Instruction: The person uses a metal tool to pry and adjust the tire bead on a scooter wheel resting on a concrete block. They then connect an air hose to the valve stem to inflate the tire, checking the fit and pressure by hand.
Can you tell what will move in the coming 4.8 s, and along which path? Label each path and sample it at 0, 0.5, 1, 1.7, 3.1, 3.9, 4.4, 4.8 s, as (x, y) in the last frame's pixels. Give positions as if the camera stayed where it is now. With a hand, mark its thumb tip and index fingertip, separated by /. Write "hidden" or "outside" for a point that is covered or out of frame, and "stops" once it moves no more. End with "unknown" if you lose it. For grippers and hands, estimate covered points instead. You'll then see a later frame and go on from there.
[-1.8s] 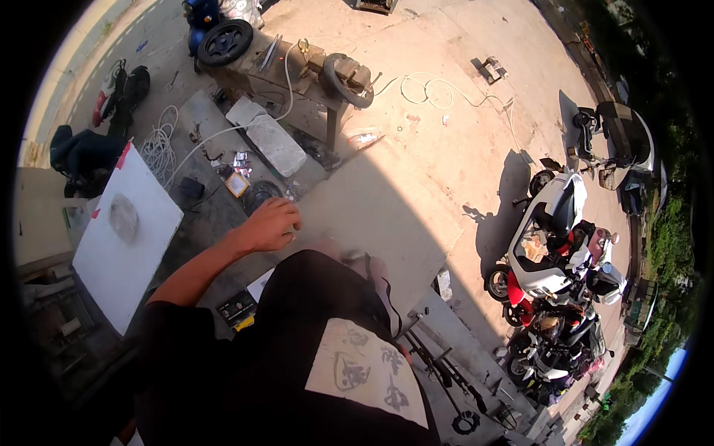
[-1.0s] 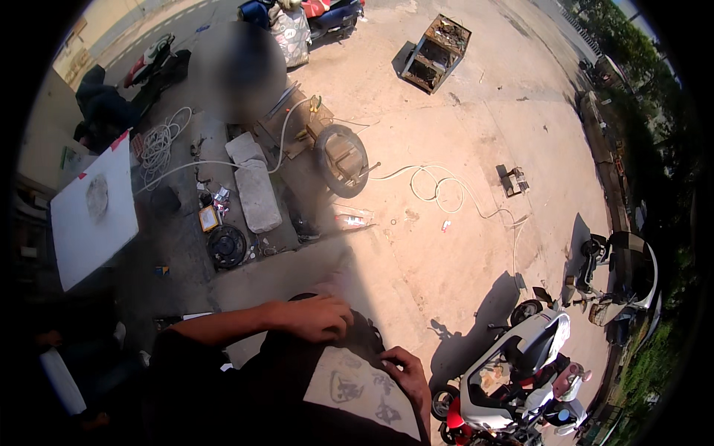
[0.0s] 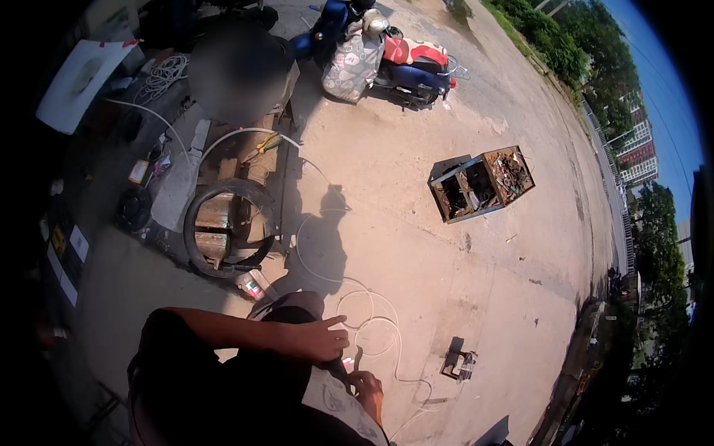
black scooter wheel with tire: (256, 58) (256, 58) (256, 58) (256, 58) (256, 58) (256, 58) (252, 73) (250, 75)
shiny metal tire lever: (246, 113) (246, 113) (246, 113) (246, 113) (233, 151) (276, 26) (265, 41) (265, 58)
left hand: (323, 358)/(322, 354) (410, 272)/(408, 270) (396, 144)/(393, 140) (300, 80)/(283, 78) (252, 148)/(251, 154) (290, 29)/(285, 34) (265, 83)/(260, 97) (264, 84)/(257, 100)
right hand: (344, 393)/(344, 387) (414, 290)/(409, 289) (436, 177)/(432, 177) (376, 54)/(376, 54) (296, 24)/(294, 25) (281, 27)/(273, 30) (267, 38)/(265, 36) (267, 54)/(263, 55)

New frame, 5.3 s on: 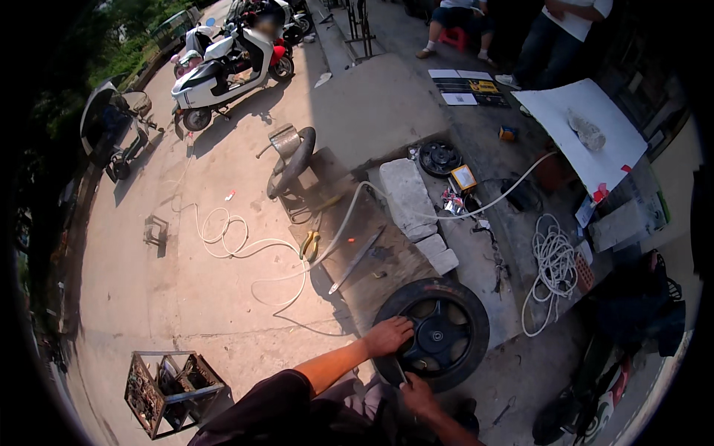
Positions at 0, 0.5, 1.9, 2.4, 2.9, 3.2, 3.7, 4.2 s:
shiny metal tire lever: (403, 377) (387, 374) (467, 331) (457, 330) (485, 379) (478, 389) (480, 386) (458, 398)
left hand: (404, 343)/(412, 335) (406, 340)/(406, 338) (412, 345)/(402, 345) (413, 346)/(402, 345) (411, 347)/(403, 344) (411, 346)/(403, 343) (432, 380)/(432, 366) (426, 378)/(412, 368)
right hand: (401, 384)/(404, 371) (369, 391)/(387, 378) (476, 333)/(485, 321) (472, 336)/(474, 333) (492, 387)/(479, 373) (490, 409)/(480, 388) (486, 399)/(479, 383) (462, 415)/(463, 400)

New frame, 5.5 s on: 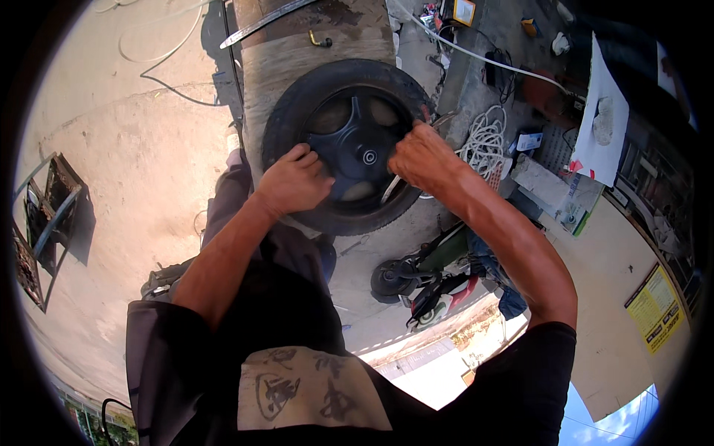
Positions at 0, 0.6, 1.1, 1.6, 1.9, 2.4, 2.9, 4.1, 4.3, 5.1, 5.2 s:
shiny metal tire lever: (408, 159) (413, 236) (398, 217) (359, 246) (364, 242) (431, 183) (390, 135) (424, 208) (384, 235) (429, 246) (441, 218)
left hand: (328, 180)/(313, 181) (329, 173)/(311, 174) (347, 214)/(336, 190) (323, 235)/(319, 196) (333, 203)/(323, 199) (333, 202)/(325, 202) (339, 202)/(329, 202) (352, 223)/(362, 198) (317, 229)/(334, 199) (327, 188)/(317, 193) (328, 188)/(318, 193)
right hand: (406, 163)/(413, 171) (420, 255)/(415, 226) (400, 228)/(401, 210) (359, 260)/(363, 242) (367, 255)/(369, 238) (444, 190)/(439, 182) (389, 159)/(397, 160) (419, 210)/(418, 197) (387, 244)/(386, 228) (435, 256)/(432, 244) (445, 227)/(441, 216)

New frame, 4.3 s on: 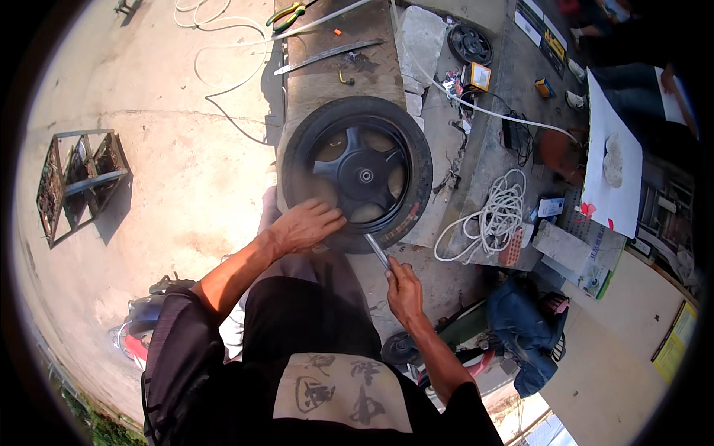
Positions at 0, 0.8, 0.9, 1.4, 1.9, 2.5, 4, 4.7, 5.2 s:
shiny metal tire lever: (387, 264) (428, 274) (441, 242) (397, 167) (396, 156) (390, 159) (424, 242) (427, 213) (413, 207)
left hand: (323, 245)/(343, 218) (338, 206)/(329, 210) (339, 206)/(329, 210) (341, 210)/(334, 212) (342, 208)/(333, 211) (341, 209)/(333, 211) (340, 202)/(330, 208) (329, 195)/(321, 180) (311, 154)/(294, 154)
right hand: (389, 274)/(390, 258) (434, 284)/(432, 272) (444, 252)/(440, 240) (392, 188)/(396, 190) (384, 175)/(392, 178) (393, 185)/(386, 185) (421, 250)/(422, 232) (420, 211)/(431, 201) (408, 209)/(423, 204)

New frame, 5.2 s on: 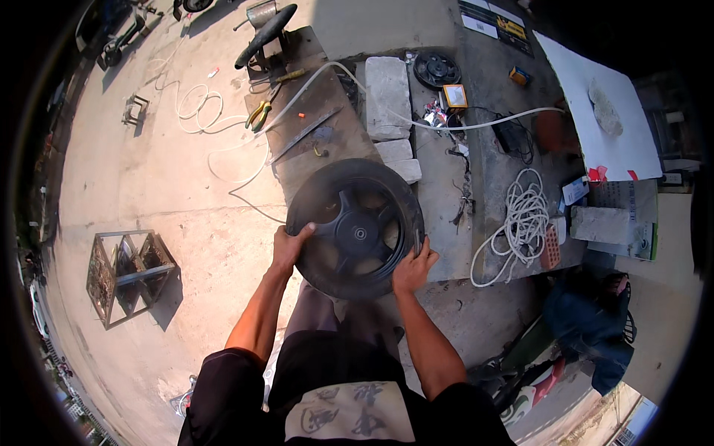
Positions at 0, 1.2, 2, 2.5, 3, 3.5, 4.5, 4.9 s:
black scooter wheel with tire: (356, 231) (352, 232) (351, 233) (354, 230) (353, 225) (338, 225) (322, 226) (326, 226)
shiny metal tire lever: (418, 245) (420, 244) (423, 239) (410, 239) (431, 286) (402, 242) (377, 229) (365, 242)
left hand: (310, 226)/(301, 229) (300, 214)/(295, 227) (304, 239)/(302, 228) (319, 243)/(294, 219) (316, 229)/(287, 212) (307, 208)/(288, 188) (310, 208)/(304, 182) (310, 209)/(310, 184)
right hand: (414, 248)/(427, 240) (413, 249)/(427, 238) (418, 241)/(429, 236) (399, 243)/(425, 239) (427, 275)/(418, 277) (398, 245)/(409, 243) (372, 253)/(378, 247) (372, 243)/(376, 243)

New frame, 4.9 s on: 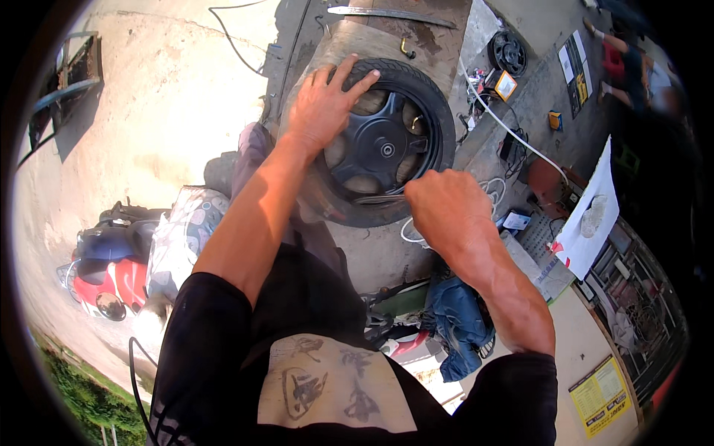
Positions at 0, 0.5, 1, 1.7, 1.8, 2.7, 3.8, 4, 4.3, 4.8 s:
black scooter wheel with tire: (378, 145) (382, 147) (382, 150) (380, 145) (378, 144) (382, 148) (390, 156) stops
shiny metal tire lever: (415, 196) (353, 264) (420, 241) (435, 162) (432, 156) (406, 246) (396, 233) (391, 152) (353, 23) (417, 4)
left hand: (351, 97)/(378, 74) (352, 94)/(380, 72) (360, 202)/(362, 195) (379, 216)/(376, 205) (378, 216)/(376, 206) (378, 210)/(380, 195) (392, 259)/(392, 239) (389, 168)/(384, 166) (340, 35)/(344, 29) (369, 39)/(396, 23)
right hand: (426, 206)/(426, 206) (354, 295)/(364, 267) (430, 254)/(432, 246) (440, 156)/(461, 150) (432, 156)/(451, 145) (408, 276)/(415, 250) (375, 263)/(391, 243) (354, 246)/(392, 217) (339, 243)/(360, 232) (327, 221)/(342, 228)

